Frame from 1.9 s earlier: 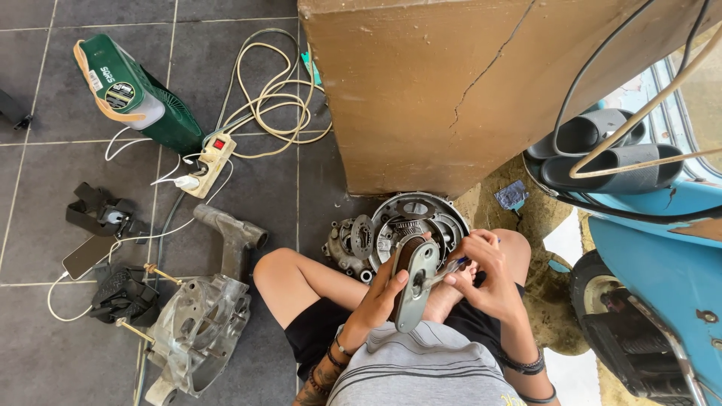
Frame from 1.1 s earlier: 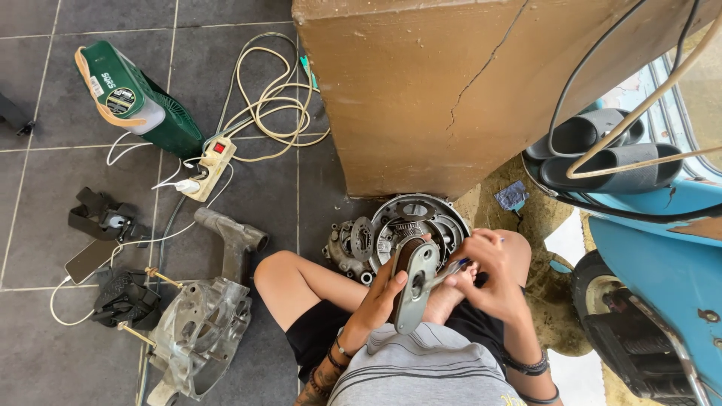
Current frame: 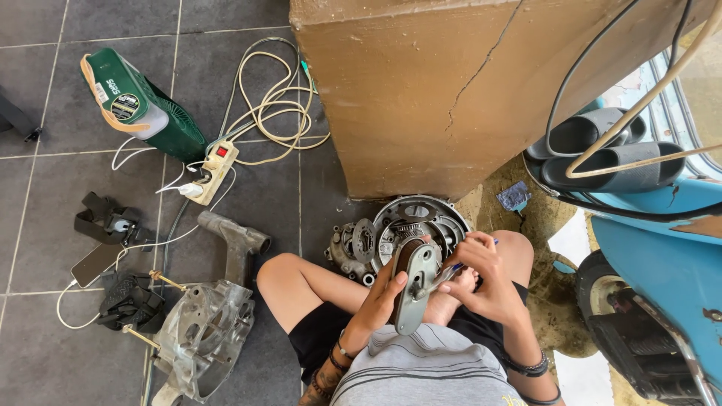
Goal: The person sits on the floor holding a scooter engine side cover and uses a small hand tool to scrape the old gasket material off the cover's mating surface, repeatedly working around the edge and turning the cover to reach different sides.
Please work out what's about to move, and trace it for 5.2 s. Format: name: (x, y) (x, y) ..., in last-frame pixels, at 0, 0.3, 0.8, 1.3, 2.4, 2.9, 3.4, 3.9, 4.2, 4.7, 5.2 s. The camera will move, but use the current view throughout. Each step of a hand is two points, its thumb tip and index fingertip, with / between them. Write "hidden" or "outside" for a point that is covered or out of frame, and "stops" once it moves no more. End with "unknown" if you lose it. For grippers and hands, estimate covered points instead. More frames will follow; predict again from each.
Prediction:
small blue-handled scraping tool: (453, 271) (468, 260) (452, 271) (459, 267) stops
left hand: (418, 266)/(420, 230) (415, 266)/(418, 231) (416, 267)/(420, 231) (415, 266)/(417, 230) (409, 274)/(426, 241) stops
right hand: (435, 287)/(446, 271) (454, 271)/(464, 258) (434, 288)/(445, 273) (441, 279)/(452, 266) (442, 276)/(457, 265) (452, 268)/(462, 262) (445, 272)/(457, 265) stops

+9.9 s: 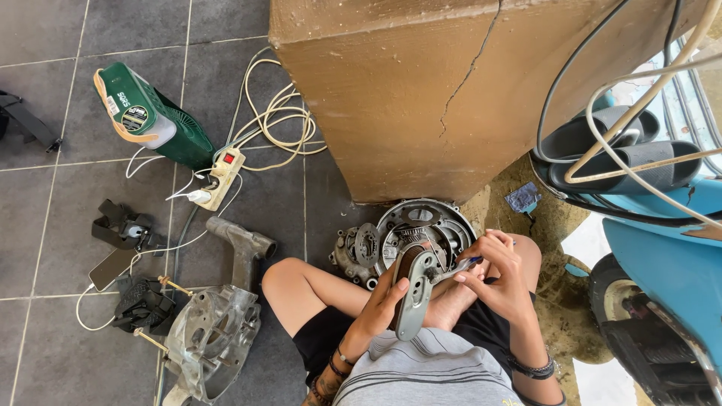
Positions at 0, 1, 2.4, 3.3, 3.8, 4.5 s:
small blue-handled scraping tool: (467, 264) (464, 265) (463, 266) (454, 273) (454, 273) (466, 263)
right hand: (452, 277)/(464, 263) (450, 278)/(462, 265) (447, 280)/(459, 266) (439, 290)/(448, 276) (439, 288)/(448, 274) (450, 274)/(462, 260)

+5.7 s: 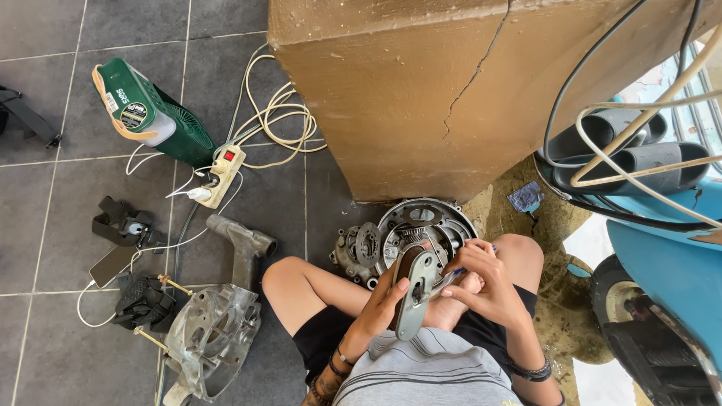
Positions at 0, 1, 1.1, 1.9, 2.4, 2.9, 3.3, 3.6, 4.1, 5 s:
oval grey metal engine cover: (416, 291) (407, 289) (407, 288) (410, 281) (413, 268) (403, 257) (407, 261) (391, 253) (408, 266) (393, 264)
small blue-handled scraping tool: (453, 275) (452, 289) (452, 289) (449, 290) (450, 271) (430, 281) (432, 270) (422, 281) (433, 268) (422, 288)
left hand: (411, 280)/(426, 248) (402, 275)/(417, 246) (401, 275)/(415, 246) (403, 263)/(417, 234) (402, 251)/(421, 226) (393, 229)/(408, 217) (395, 240)/(412, 216) (389, 230)/(394, 211) (398, 243)/(405, 219) (378, 252)/(391, 219)
right hand: (440, 295)/(451, 278) (438, 296)/(442, 290) (438, 298)/(443, 293) (443, 297)/(442, 295) (453, 276)/(441, 271) (434, 291)/(421, 270) (436, 280)/(425, 258) (427, 290)/(415, 269) (440, 278)/(426, 252) (424, 298)/(415, 275)

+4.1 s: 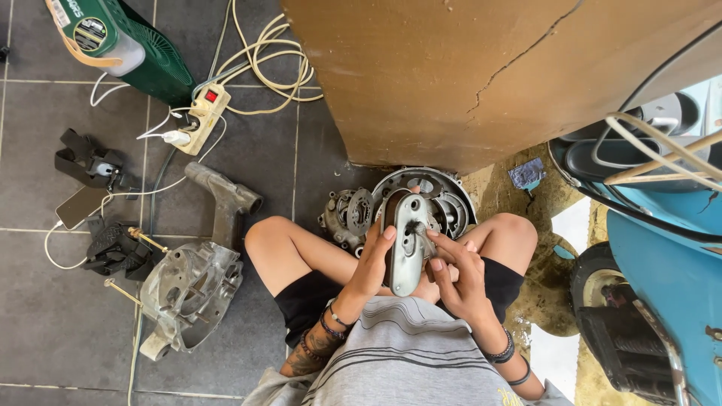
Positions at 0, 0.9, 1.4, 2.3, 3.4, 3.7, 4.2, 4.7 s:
oval grey metal engine cover: (408, 244) (391, 239) (392, 241) (399, 243) (394, 240) stops
small blue-handled scraping tool: (434, 247) (418, 265) (418, 265) (422, 255) (420, 253) (422, 248) (420, 253) (419, 256)
left hand: (402, 218)/(410, 190) (377, 225)/(394, 189) (379, 227)/(395, 189) (389, 230)/(406, 193) (382, 226)/(398, 187) (387, 231)/(403, 191) (382, 229)/(399, 189) (381, 228)/(397, 190)
right hand: (440, 258)/(429, 230) (419, 276)/(413, 252) (418, 276)/(413, 251) (422, 265)/(419, 239) (422, 266)/(416, 240) (424, 261)/(418, 238) (422, 264)/(416, 239) (420, 269)/(413, 243)

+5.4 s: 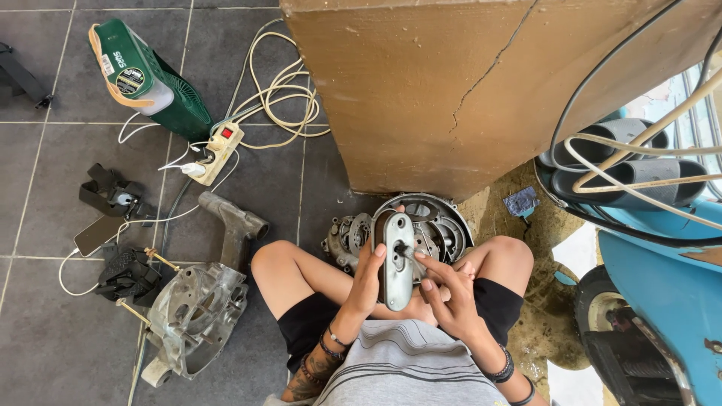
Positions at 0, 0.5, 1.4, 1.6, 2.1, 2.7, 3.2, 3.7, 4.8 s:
oval grey metal engine cover: (396, 259) (398, 260) (398, 261) (405, 266) (406, 265) (394, 266) (395, 267) (400, 268) (417, 273)
small blue-handled scraping tool: (420, 267) (420, 267) (419, 280) (428, 270) (426, 268) (415, 275) (418, 272) (431, 263) (459, 258)
left hand: (386, 246)/(402, 213) (387, 246)/(402, 214) (391, 250)/(404, 213) (398, 256)/(413, 221) (397, 255)/(411, 220) (385, 252)/(400, 218) (387, 254)/(403, 220) (392, 243)/(408, 217) (423, 254)/(422, 219)
right hand: (423, 279)/(416, 256) (424, 279)/(419, 254) (421, 288)/(418, 262) (428, 282)/(428, 255) (426, 280)/(426, 253) (417, 285)/(414, 258) (419, 281)/(416, 254) (430, 269)/(422, 255) (442, 265)/(447, 261)

